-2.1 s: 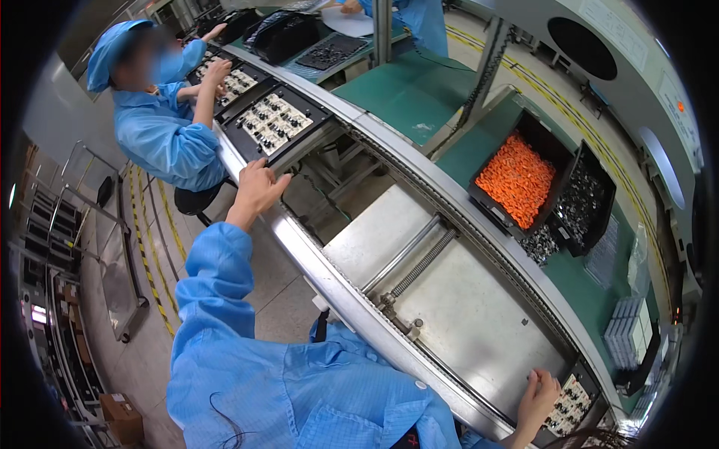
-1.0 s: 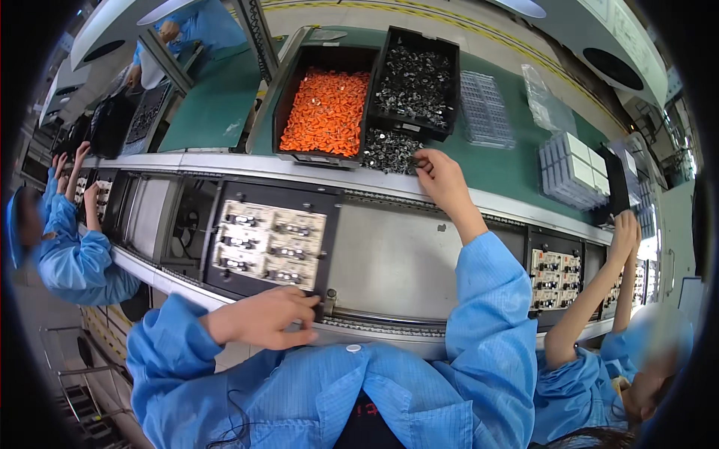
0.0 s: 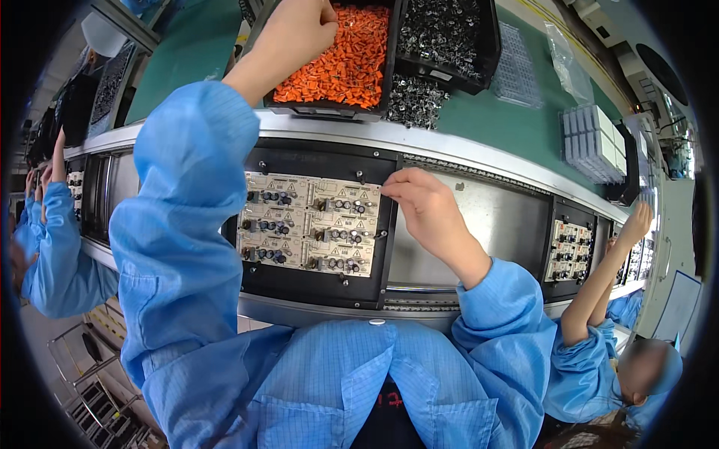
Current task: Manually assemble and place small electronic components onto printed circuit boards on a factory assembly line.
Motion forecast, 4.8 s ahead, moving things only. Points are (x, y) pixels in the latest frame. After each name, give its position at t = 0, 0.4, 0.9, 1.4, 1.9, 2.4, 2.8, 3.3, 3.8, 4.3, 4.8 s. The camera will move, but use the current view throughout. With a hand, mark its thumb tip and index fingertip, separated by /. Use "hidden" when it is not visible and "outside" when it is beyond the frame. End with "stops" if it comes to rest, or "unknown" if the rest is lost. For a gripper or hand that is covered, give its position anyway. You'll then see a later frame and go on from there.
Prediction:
small orange component: hidden (321, 98) (315, 166) (325, 186) stops
small orange component: hidden hidden hidden hidden hidden hidden hidden hidden hidden (302, 73) (320, 214)
small silver metal connector: hidden hidden hidden (434, 118) (452, 138) (425, 194) (422, 195) (386, 209) (378, 214) stops
left hand: (327, 23)/(324, 19) (314, 97)/(315, 88) (306, 169)/(308, 166) (319, 192)/(320, 182) (317, 194)/(316, 188) (320, 192)/(321, 186) (325, 193)/(324, 188) (328, 105)/(322, 100) (303, 55)/(300, 48) (294, 56)/(300, 48) (312, 222)/(315, 211)
right hand: (395, 196)/(388, 187) (386, 196)/(380, 179) (417, 165)/(416, 150) (439, 128)/(435, 114) (458, 147)/(455, 137) (433, 203)/(425, 192) (429, 204)/(421, 194) (399, 222)/(392, 205) (391, 230)/(382, 214) (423, 136)/(424, 118) (422, 114)/(421, 97)

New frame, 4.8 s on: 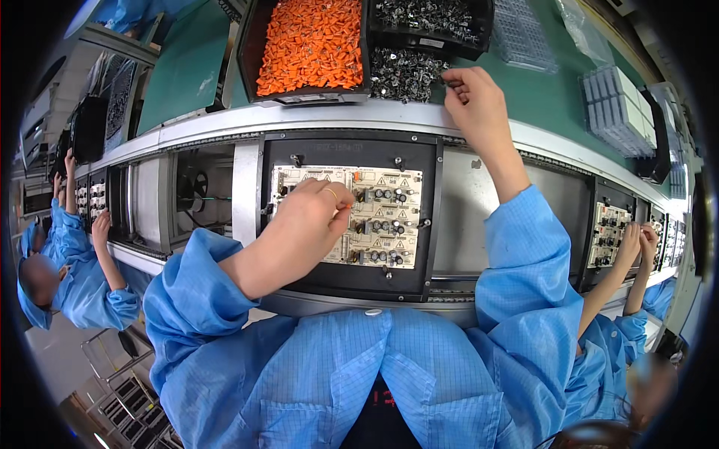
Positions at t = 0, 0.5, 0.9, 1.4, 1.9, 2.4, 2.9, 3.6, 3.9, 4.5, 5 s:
small orange component: hidden hidden hidden hidden hidden hidden hidden (332, 184) (353, 237) stops
small silver metal connector: (447, 81) (459, 94) (454, 96) (458, 101) (411, 235) (415, 236) (415, 228) stops
small silver metal connector: hidden hidden hidden hidden hidden hidden hidden (430, 93) (436, 86) (441, 86) (445, 82)
left hand: (344, 213)/(345, 201) (349, 217)/(352, 209) (353, 216)/(354, 208) (322, 76)/(311, 74) (295, 19)/(288, 22) (293, 17)/(288, 17) (287, 20)/(286, 17) (324, 186)/(327, 173) (346, 244)/(347, 235) (355, 244)/(355, 236) (337, 171)/(328, 165)
right hand: (449, 90)/(446, 72) (462, 99)/(460, 85) (460, 98)/(456, 88) (464, 103)/(458, 93) (423, 248)/(416, 236) (425, 248)/(423, 228) (427, 248)/(419, 226) (442, 95)/(434, 75) (441, 95)/(435, 77) (448, 89)/(444, 82) (450, 88)/(445, 79)

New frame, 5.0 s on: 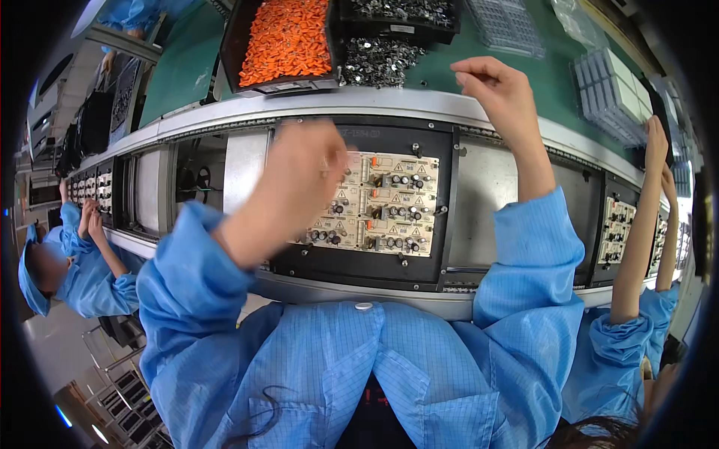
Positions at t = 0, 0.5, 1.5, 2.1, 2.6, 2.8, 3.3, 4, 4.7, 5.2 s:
small orange component: hidden hidden (289, 133) (299, 159) stops
small orange component: hidden hidden hidden hidden hidden hidden hidden (266, 67) (308, 191) (309, 192)
small silver metal connector: (455, 72) (362, 154) hidden hidden hidden hidden hidden hidden hidden hidden
small silver metal connector: hidden hidden (413, 80) (414, 71) (434, 87) (430, 138) (344, 184) (350, 172) (357, 178) (357, 178)
small silver metal connector: hidden hidden hidden hidden hidden hidden hidden hidden (394, 58) (429, 93)
left hand: (346, 159)/(337, 153) (289, 24)/(286, 20) (290, 144)/(291, 133) (300, 167)/(300, 163) (299, 164)/(300, 158) (299, 115)/(296, 113) (268, 42)/(265, 41) (253, 67)/(258, 62) (305, 196)/(308, 186) (305, 200)/(307, 192)
right hand: (460, 77)/(455, 69) (372, 161)/(356, 144) (425, 84)/(419, 71) (423, 76)/(421, 67) (442, 94)/(443, 87) (440, 149)/(444, 137) (372, 198)/(357, 184) (381, 170)/(368, 155) (398, 64)/(393, 51) (434, 95)/(428, 85)

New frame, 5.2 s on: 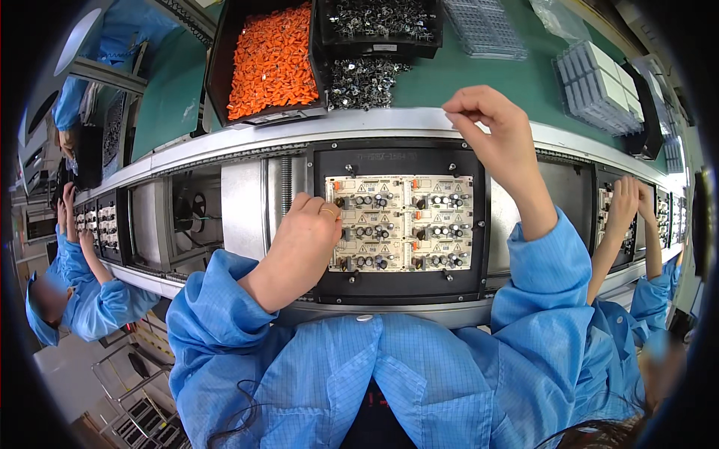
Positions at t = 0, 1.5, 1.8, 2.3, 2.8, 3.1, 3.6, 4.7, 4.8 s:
small orange component: hidden hidden (284, 90) (321, 232) (331, 246) (339, 242) (343, 244) stops
small silver metal connector: (447, 112) (396, 230) (403, 230) (403, 230) (403, 230) (403, 230) (403, 230) hidden hidden
small silver metal connector: hidden hidden hidden (392, 63) (429, 103) (411, 102) (397, 95) (382, 218) (410, 221)
left hand: (335, 225)/(337, 217) (257, 52)/(259, 40) (275, 95)/(284, 74) (308, 238)/(317, 230) (319, 249)/(325, 243) (331, 247)/(333, 236) (340, 252)/(340, 245) (349, 230)/(347, 228) (342, 174)/(339, 176)
right hand: (456, 115)/(450, 106) (413, 240)/(393, 226) (425, 102)/(410, 81) (408, 75)/(394, 61) (436, 105)/(429, 97) (420, 101)/(411, 94) (405, 94)/(394, 89) (392, 231)/(393, 202) (417, 233)/(413, 210)

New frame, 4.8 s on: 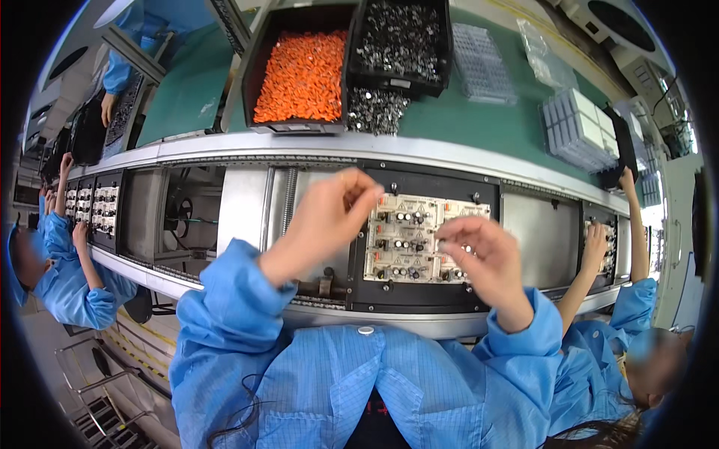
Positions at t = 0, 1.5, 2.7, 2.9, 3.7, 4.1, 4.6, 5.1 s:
black pallet with circuit boards: (106, 210) (106, 210) (103, 220) (111, 221) (168, 230) (232, 235) (283, 240) (282, 239)
small silver metal connector: (439, 240) hidden hidden hidden (421, 272) (407, 270) (415, 274) (340, 201)
left hand: (377, 196)/(371, 198) (251, 149)/(266, 165) (133, 247)/(116, 251) (146, 255)/(128, 253) (217, 294)/(208, 273) (298, 309)/(286, 286) (355, 240)/(348, 224) (292, 58)/(293, 52)
right hand: (443, 251)/(443, 230) (474, 262)/(470, 259) (435, 282)/(424, 272) (434, 282)/(424, 271) (431, 273)/(421, 270) (416, 274)/(410, 269) (426, 276)/(418, 270) (354, 211)/(341, 195)

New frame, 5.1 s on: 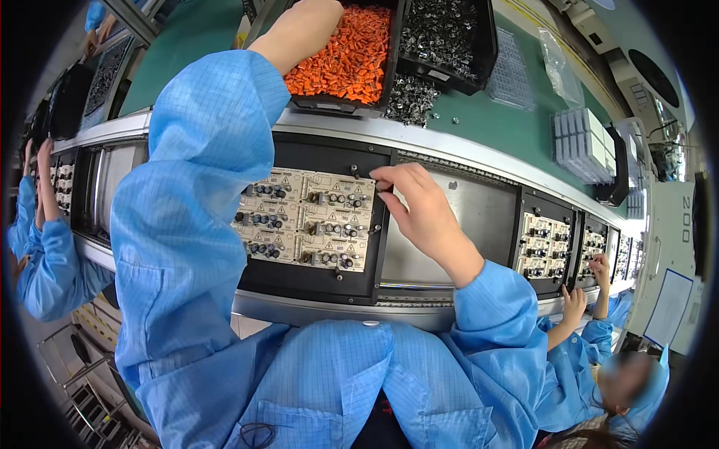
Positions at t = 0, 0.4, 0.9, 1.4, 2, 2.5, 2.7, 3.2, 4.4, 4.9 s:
black pallet with circuit boards: (303, 219) (303, 219) (303, 219) (303, 219) (303, 219) (296, 213) (231, 210) (155, 237) (167, 257) (273, 232)
small orange component: hidden hidden (320, 110) (316, 179) (314, 179) (269, 177) stops
small silver metal connector: hidden hidden hidden (452, 117) (439, 173) (381, 227) (374, 226) (360, 226) hidden (414, 238)
left hand: (329, 24)/(330, 19) (332, 17)/(331, 19) (307, 117)/(312, 109) (311, 184)/(311, 176) (310, 185)/(310, 181) (215, 140)/(212, 123) (149, 168)/(151, 166) (124, 187)/(127, 184) (125, 188)/(127, 187) (184, 179)/(188, 199)
right hand: (387, 195)/(378, 175) (379, 191)/(370, 173) (413, 161)/(411, 142) (454, 122)/(452, 110) (453, 171)/(449, 163) (391, 229)/(381, 225) (350, 235)/(334, 231) (374, 224)/(361, 225) (388, 296)/(375, 293) (418, 247)/(416, 234)

